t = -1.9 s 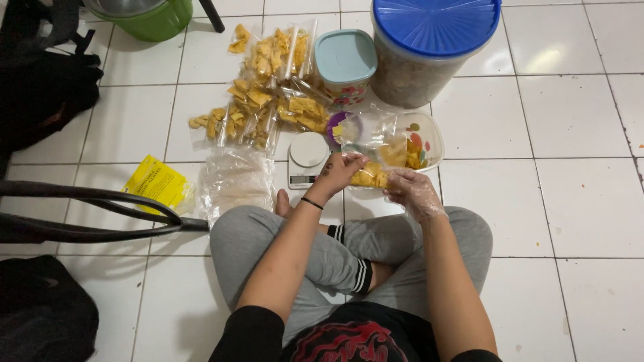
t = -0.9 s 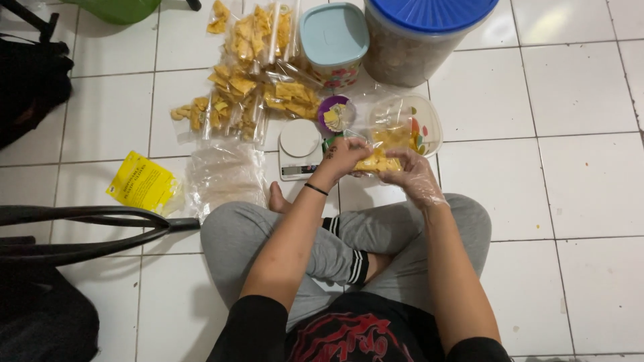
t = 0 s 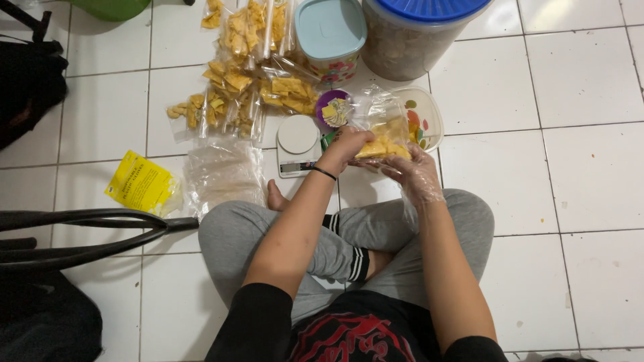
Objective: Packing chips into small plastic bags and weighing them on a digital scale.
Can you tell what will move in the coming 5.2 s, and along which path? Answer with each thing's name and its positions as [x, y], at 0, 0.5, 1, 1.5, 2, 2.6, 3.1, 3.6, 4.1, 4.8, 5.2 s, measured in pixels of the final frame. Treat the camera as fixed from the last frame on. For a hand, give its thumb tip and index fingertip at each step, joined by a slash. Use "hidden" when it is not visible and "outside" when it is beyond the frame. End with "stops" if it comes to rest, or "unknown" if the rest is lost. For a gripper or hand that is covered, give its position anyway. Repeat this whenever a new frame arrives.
clear plastic bag of chips: [380, 131] [382, 131] [385, 138] [383, 142] [380, 140] [374, 148] [374, 142] [359, 149] [311, 147] [297, 130] [297, 130]
left hand: [374, 136]/[368, 139] [376, 136]/[367, 137] [378, 140]/[375, 139] [375, 147]/[373, 145] [367, 140]/[371, 134] [362, 154]/[369, 139] [368, 148]/[372, 135] [344, 144]/[349, 145] [253, 150]/[254, 149] [272, 154]/[273, 154] [272, 163]/[273, 165]
right hand: [389, 158]/[395, 150] [405, 144]/[407, 143] [398, 149]/[400, 148] [397, 142]/[397, 144] [384, 137]/[393, 139] [384, 134]/[386, 135] [387, 138]/[386, 141] [381, 133]/[378, 136] [319, 132]/[318, 136] [348, 195]/[345, 189] [348, 193]/[345, 184]

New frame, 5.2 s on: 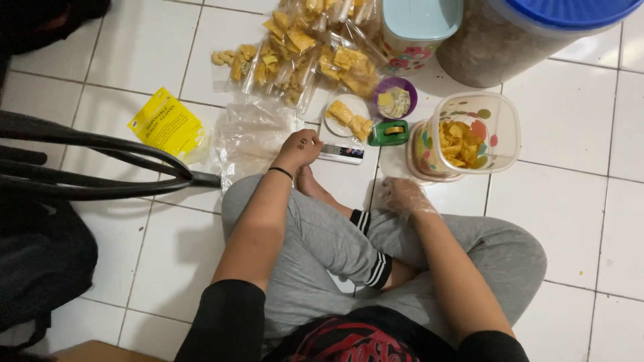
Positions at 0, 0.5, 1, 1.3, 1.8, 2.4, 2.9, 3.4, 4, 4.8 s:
clear plastic bag of chips: [350, 115] [350, 115] [350, 115] [352, 113] [351, 122] [363, 149] stops
left hand: [318, 145]/[317, 146] [319, 146]/[317, 149] [325, 141]/[325, 143] [329, 142]/[327, 143] [336, 103]/[339, 125] [361, 130]/[362, 141] [359, 135]/[363, 142] [360, 132]/[365, 139] [354, 128]/[361, 135] [353, 128]/[358, 135]
right hand: [386, 195]/[383, 184] [384, 192]/[382, 180] [383, 150]/[390, 135] [366, 101]/[389, 61] [362, 132]/[364, 131] [456, 125]/[461, 104] [437, 138]/[437, 132] [431, 144]/[430, 141] [462, 137]/[461, 135] [448, 128]/[450, 125]

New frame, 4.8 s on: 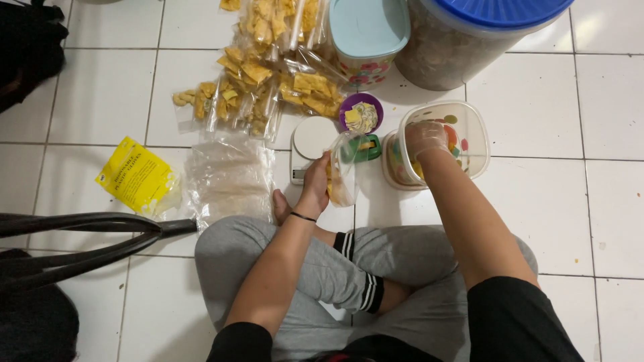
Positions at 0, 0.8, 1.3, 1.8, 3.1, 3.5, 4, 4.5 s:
clear plastic bag of chips: [342, 170] [343, 172] [342, 169] [342, 166] [309, 132] [314, 139] stops
left hand: [324, 151]/[331, 156] [324, 153]/[330, 158] [319, 152]/[326, 157] [312, 151]/[320, 156] [268, 139]/[268, 137] [284, 145]/[285, 146] [287, 149]/[289, 149] [288, 148]/[290, 146]
right hand: [417, 138]/[419, 134] [416, 137]/[417, 134] [421, 140]/[420, 137] [390, 153]/[392, 143] [333, 121]/[347, 101] [373, 204]/[369, 197] [363, 198]/[360, 188] [339, 154]/[345, 144]

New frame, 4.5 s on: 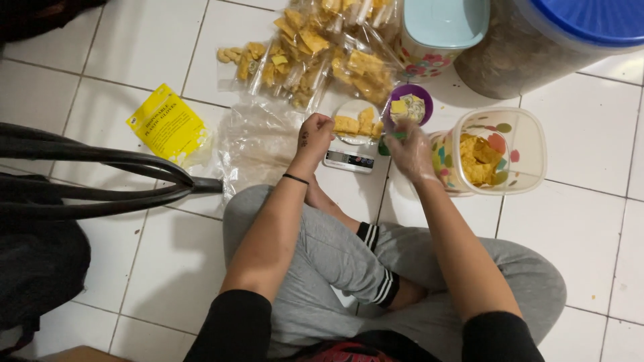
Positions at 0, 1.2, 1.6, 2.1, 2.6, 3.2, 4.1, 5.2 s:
clear plastic bag of chips: [358, 120] [376, 92] [386, 145] [372, 137] [377, 140] [381, 139] [379, 137] [364, 124]
left hand: [332, 123]/[333, 122] [336, 119]/[339, 130] [367, 133]/[371, 143] [359, 128]/[361, 135] [357, 129]/[361, 135] [360, 129]/[364, 134] [355, 127]/[359, 132] [333, 119]/[338, 124]
right hand: [385, 140]/[392, 131] [393, 114]/[392, 113] [398, 181]/[402, 183] [467, 148]/[459, 136] [448, 152]/[455, 148] [454, 158]/[457, 157] [458, 149]/[480, 145] [479, 156]/[477, 153]

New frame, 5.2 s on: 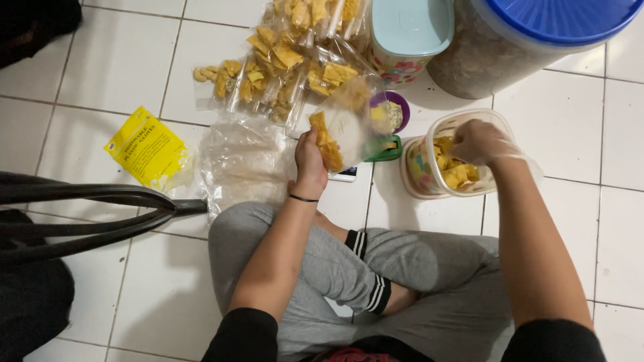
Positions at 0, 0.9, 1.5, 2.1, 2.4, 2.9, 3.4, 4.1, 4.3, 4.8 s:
clear plastic bag of chips: [342, 129] [328, 118] [343, 125] [343, 125] [343, 125] [342, 126] [396, 162] [463, 178] [467, 179] [468, 185]
left hand: [310, 127]/[316, 131] [301, 130]/[305, 134] [302, 127]/[305, 123] [301, 128]/[304, 131] [309, 130]/[311, 134] [313, 131]/[313, 134] [376, 185]/[378, 170] [439, 165]/[429, 161] [458, 172]/[448, 170] [445, 173]/[443, 167]
right hand: [454, 153]/[452, 150] [356, 113]/[353, 109] [378, 203]/[375, 192] [389, 213]/[380, 200] [374, 190]/[374, 178] [357, 123]/[363, 120] [433, 148]/[429, 148] [481, 200]/[485, 185] [490, 192]/[487, 190] [489, 206]/[494, 203]

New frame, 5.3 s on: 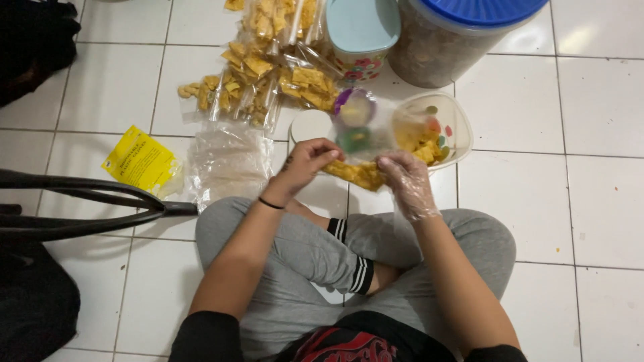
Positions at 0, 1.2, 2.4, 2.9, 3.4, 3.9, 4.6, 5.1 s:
clear plastic bag of chips: [360, 155] [311, 127] [314, 126] [302, 145] [320, 166] [331, 181] [327, 181] [284, 134]
left hand: [339, 153]/[342, 150] [283, 141]/[284, 142] [293, 148]/[293, 149] [277, 130]/[282, 140] [304, 152]/[310, 151] [322, 164]/[327, 162] [313, 148]/[322, 158] [271, 126]/[287, 132]
right hand: [380, 162]/[382, 157] [362, 190]/[358, 182] [322, 109]/[356, 87] [312, 149]/[311, 146] [332, 168]/[338, 155] [331, 159]/[327, 156] [358, 147]/[359, 141] [395, 153]/[391, 127]

